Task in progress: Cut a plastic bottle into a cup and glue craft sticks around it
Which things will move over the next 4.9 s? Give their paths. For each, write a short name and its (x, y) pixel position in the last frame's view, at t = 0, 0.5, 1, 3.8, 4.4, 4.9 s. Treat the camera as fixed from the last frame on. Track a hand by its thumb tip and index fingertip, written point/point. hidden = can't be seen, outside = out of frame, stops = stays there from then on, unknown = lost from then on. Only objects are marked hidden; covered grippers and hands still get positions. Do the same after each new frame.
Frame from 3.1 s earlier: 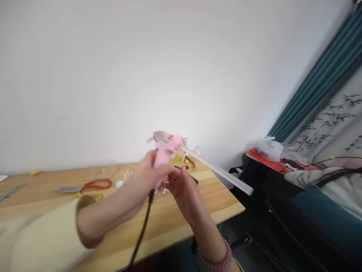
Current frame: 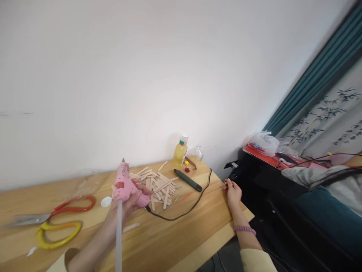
pink hot glue gun: (124, 186) (130, 187) (139, 188) (172, 173) stops
wooden craft stick: (131, 227) (131, 227) (131, 227) (131, 227) (131, 227) (121, 222)
left hand: (146, 189)/(138, 182) (145, 192)/(143, 191) (144, 202)/(142, 192) (94, 179)/(102, 177) (68, 199)/(78, 190) (110, 230)/(111, 222)
right hand: (224, 180)/(226, 180) (210, 181)/(211, 180) (201, 182)/(200, 180) unknown

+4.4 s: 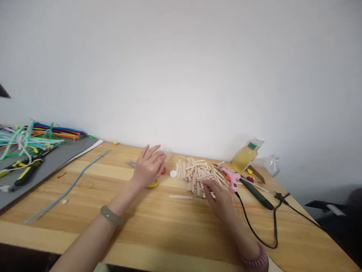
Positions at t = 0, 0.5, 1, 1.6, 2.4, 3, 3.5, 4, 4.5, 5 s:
clear plastic bottle cup: (162, 157) (162, 157) (162, 157) (164, 152) (194, 159) (197, 159) (196, 159) (198, 161) (196, 162) (191, 164)
wooden craft stick: (180, 197) (181, 198) (178, 187) stops
left hand: (162, 161)/(167, 158) (176, 199)/(177, 193) (171, 181)/(173, 185) (160, 158)/(157, 159) (187, 164)/(185, 165) (189, 168)/(188, 167) (188, 170)/(188, 169) (190, 174)/(190, 174) (188, 174)/(189, 175) (187, 171)/(187, 173)
right hand: (206, 187)/(201, 185) (188, 199)/(187, 197) (202, 187)/(199, 190) (205, 183)/(201, 184) (216, 171)/(212, 173) (222, 171)/(219, 174) (254, 170)/(250, 172) (242, 173)/(243, 174) (245, 171)/(244, 174) (232, 174)/(230, 178)

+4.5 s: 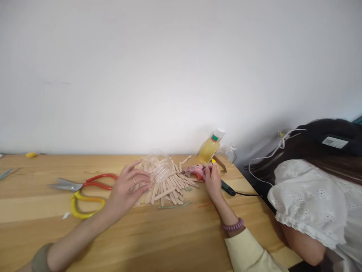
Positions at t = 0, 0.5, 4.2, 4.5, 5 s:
pink hot glue gun: (196, 171) (200, 169) (196, 164) (203, 161) (200, 158)
clear plastic bottle cup: (158, 167) (152, 170) (159, 160) (163, 159) (158, 159)
left hand: (148, 184)/(150, 184) (147, 179)/(148, 182) (154, 163)/(145, 149) (158, 159)/(151, 151) (152, 161)/(152, 153)
right hand: (207, 165)/(206, 168) (196, 171)/(195, 174) (186, 167)/(181, 161) (192, 162)/(192, 169) (193, 157)/(193, 169)

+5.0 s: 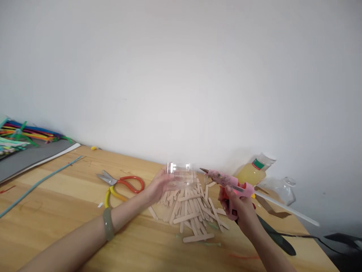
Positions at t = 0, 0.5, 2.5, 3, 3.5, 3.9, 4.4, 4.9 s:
clear plastic bottle cup: (182, 175) (206, 221) (187, 212) stops
left hand: (175, 176)/(177, 166) (199, 243)/(219, 189) (214, 183)/(214, 186) (214, 190)/(210, 188) (213, 191)/(210, 189) (207, 177)/(206, 179) (221, 182)/(220, 181) (192, 166)/(194, 161)
right hand: (224, 183)/(222, 199) (243, 178)/(221, 186) unknown

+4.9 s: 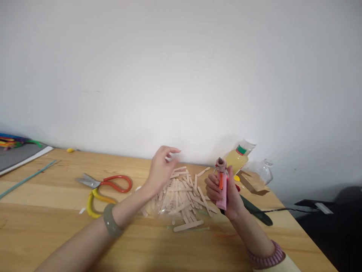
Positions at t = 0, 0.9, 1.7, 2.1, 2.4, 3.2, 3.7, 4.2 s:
pink hot glue gun: (222, 175) (221, 178) (245, 176) (237, 173) (228, 180) (223, 182) (225, 181) hidden
clear plastic bottle cup: (170, 203) hidden (173, 174) (191, 175) (192, 173) (179, 168) stops
left hand: (179, 158)/(180, 153) (210, 166)/(212, 166) (167, 176)/(164, 175) (187, 175)/(184, 165) (179, 168)/(189, 165) (171, 160)/(173, 154) stops
right hand: (230, 164)/(220, 185) (227, 165)/(218, 186) (232, 178)/(227, 178) (227, 175)/(223, 182) (220, 186)/(214, 189) (212, 183)/(210, 190) (213, 181)/(205, 170) unknown

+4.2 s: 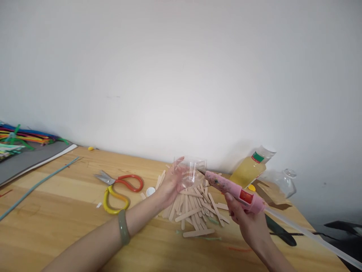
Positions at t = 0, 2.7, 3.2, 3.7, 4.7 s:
pink hot glue gun: hidden (231, 203) (237, 211) (246, 220) (244, 227)
clear plastic bottle cup: (191, 172) (188, 166) (173, 148) (177, 151) (189, 169)
left hand: (182, 164)/(184, 158) (174, 154)/(186, 155) (153, 138)/(168, 139) (159, 143)/(173, 144) (172, 157)/(184, 159)

